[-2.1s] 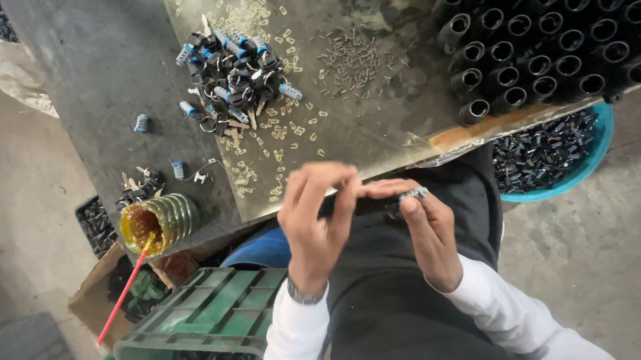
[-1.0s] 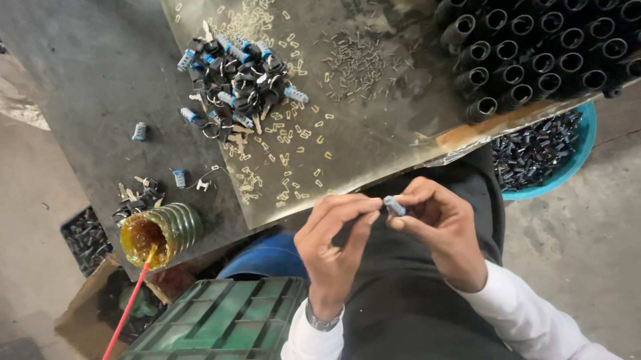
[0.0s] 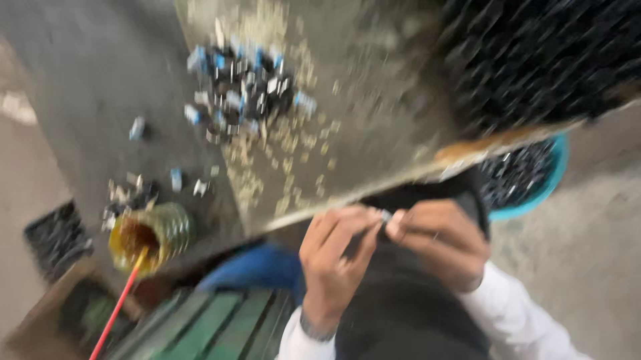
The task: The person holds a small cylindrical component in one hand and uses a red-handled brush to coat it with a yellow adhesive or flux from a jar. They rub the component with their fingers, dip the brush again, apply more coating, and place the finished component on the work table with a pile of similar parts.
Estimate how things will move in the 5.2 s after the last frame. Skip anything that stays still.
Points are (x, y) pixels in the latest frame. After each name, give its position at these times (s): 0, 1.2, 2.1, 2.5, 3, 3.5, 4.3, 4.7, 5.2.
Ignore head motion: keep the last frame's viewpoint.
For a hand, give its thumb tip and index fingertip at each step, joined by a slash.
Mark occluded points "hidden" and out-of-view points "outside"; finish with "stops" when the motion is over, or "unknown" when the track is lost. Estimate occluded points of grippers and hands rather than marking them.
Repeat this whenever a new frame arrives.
red-handled brush: (119, 304) (108, 314) (286, 249) (292, 240) (199, 252) (70, 344) (82, 285) stops
blue-and-silver lock cylinder with key: (387, 216) (363, 231) (378, 223) (383, 221) (425, 211) hidden hidden hidden hidden
blue-and-silver lock cylinder with key: hidden hidden hidden hidden hidden hidden hidden (240, 162) (382, 217)
left hand: (374, 227)/(372, 219) (137, 311)/(95, 322) (248, 261)/(260, 247) (258, 245)/(268, 239) (136, 263)/(155, 252) outside/(58, 350) (259, 122)/(231, 118) (252, 151)/(234, 153) (367, 198)/(360, 176)
right hand: (396, 234)/(399, 228) (374, 227)/(369, 216) (388, 233)/(396, 217) (394, 230)/(404, 216) (446, 222)/(453, 213) unknown

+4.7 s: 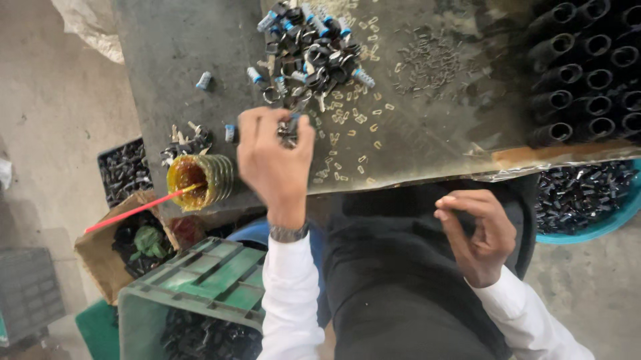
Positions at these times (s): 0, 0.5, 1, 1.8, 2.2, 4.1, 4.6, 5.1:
blue-and-silver lock cylinder with key: (290, 126) (418, 207) (452, 211) (434, 195) (441, 188) (470, 167) (438, 198) (421, 206)
left hand: (303, 118)/(287, 116) (408, 183)/(405, 159) (415, 146)/(413, 113) (393, 194)/(391, 184) (405, 195)/(403, 183) unknown
right hand: (442, 209)/(452, 199) (412, 219)/(403, 206) (446, 218)/(431, 215) (410, 198)/(407, 193) (416, 198)/(415, 195) (464, 181)/(451, 149) (436, 215)/(445, 200) (421, 218)/(435, 204)

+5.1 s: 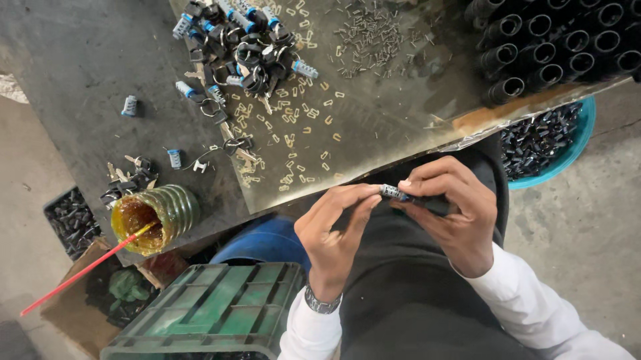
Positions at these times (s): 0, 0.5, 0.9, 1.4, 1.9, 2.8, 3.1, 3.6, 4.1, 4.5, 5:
red-handled brush: (87, 269) (87, 269) (87, 269) (87, 269) (73, 303) (270, 242) (111, 324) (80, 277) stops
blue-and-silver lock cylinder with key: (395, 192) (389, 193) (394, 198) (392, 204) (387, 201) (382, 201) (443, 183) hidden hidden hidden hidden
blue-and-silver lock cylinder with key: hidden hidden hidden hidden hidden hidden hidden hidden (299, 111) (391, 202) (411, 207)
left hand: (375, 198)/(368, 187) (380, 195)/(372, 187) (387, 203)/(377, 192) (174, 266)/(172, 256) (50, 319)/(81, 298) (233, 254)/(251, 236) outside/(114, 322) (201, 240)/(194, 220) (314, 116)/(308, 98) (395, 208)/(375, 190) (390, 218)/(380, 204)
right hand: (398, 204)/(408, 188) (398, 201)/(407, 198) (405, 204)/(414, 204) (399, 198)/(402, 189) (398, 201)/(405, 189) (394, 212)/(407, 196) (459, 193)/(475, 186) (538, 144)/(561, 130) (426, 208)/(440, 196) (406, 204)/(398, 184) (415, 213)/(409, 193)

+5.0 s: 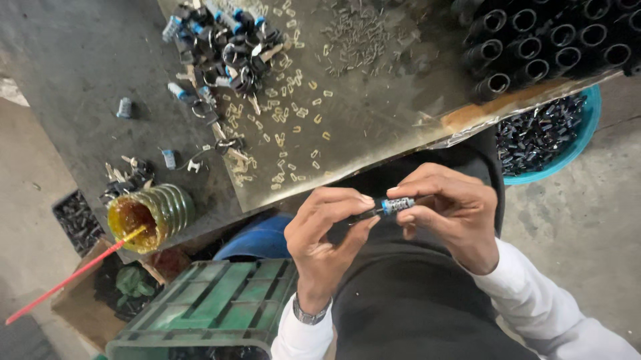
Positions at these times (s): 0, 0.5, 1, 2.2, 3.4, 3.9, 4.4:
blue-and-silver lock cylinder with key: (397, 205) (398, 204) (432, 213) (420, 185) (414, 129) (406, 173) (389, 186)
left hand: (376, 216)/(364, 202) (385, 218)/(371, 202) (357, 124)/(360, 97) (372, 196)/(368, 183) (340, 187)/(338, 183) (371, 192)/(364, 185) (375, 192)/(368, 184)
right hand: (402, 210)/(396, 190) (400, 213)/(393, 192) (416, 220)/(433, 199) (394, 195)/(387, 191) (389, 138)/(393, 117) (412, 184)/(403, 169) (394, 194)/(401, 175)

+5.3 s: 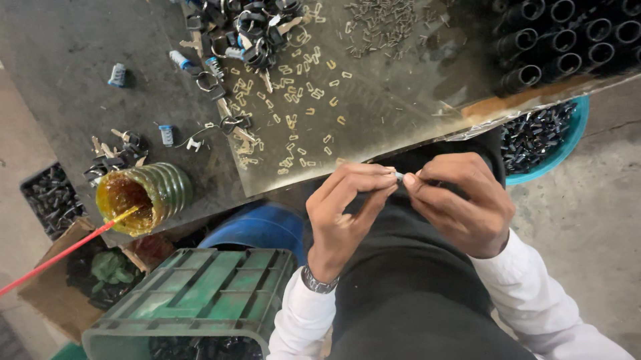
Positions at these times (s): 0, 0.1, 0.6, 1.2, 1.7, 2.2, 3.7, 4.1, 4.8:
blue-and-silver lock cylinder with key: (400, 177) (398, 176) (404, 155) (468, 104) (471, 147) (436, 154) (397, 186) (396, 185) (371, 203)
left hand: (390, 184)/(386, 176) (389, 182)/(384, 175) (363, 161)/(357, 153) (397, 152)/(384, 119) (370, 161)/(368, 143) (360, 163)/(338, 140) (385, 190)/(380, 179) (384, 189)/(377, 184) (70, 276)/(60, 267)
right hand: (407, 183)/(416, 183) (405, 186)/(413, 180) (403, 165)/(416, 146) (464, 115)/(469, 99) (465, 159)/(456, 148) (445, 161)/(418, 151) (403, 203)/(396, 189) (397, 204)/(398, 183) (383, 211)/(363, 192)

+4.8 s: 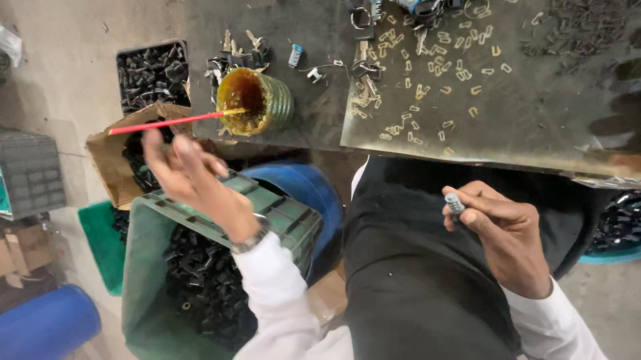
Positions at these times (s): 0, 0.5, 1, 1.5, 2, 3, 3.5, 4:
red-handled brush: (176, 121) (221, 151) (394, 169) (411, 160) (396, 156) (218, 133) stops
blue-and-silver lock cylinder with key: (455, 204) (441, 194) (470, 189) (474, 191) (481, 190) hidden hidden hidden
black-headed keys on a ring: (367, 73) (367, 73) (367, 73) (367, 73) (367, 73) (367, 73) (316, 67) (313, 58)
left hand: (177, 142)/(169, 131) (189, 162)/(211, 157) (368, 161)/(375, 158) (388, 156)/(387, 151) (367, 150)/(371, 149) (360, 85)/(358, 53) (328, 72)/(316, 55) (306, 52)/(304, 22)
right hand: (463, 217)/(451, 191) (455, 206)/(445, 193) (485, 201)/(477, 192) (491, 202)/(483, 193) (501, 202)/(494, 194) unknown

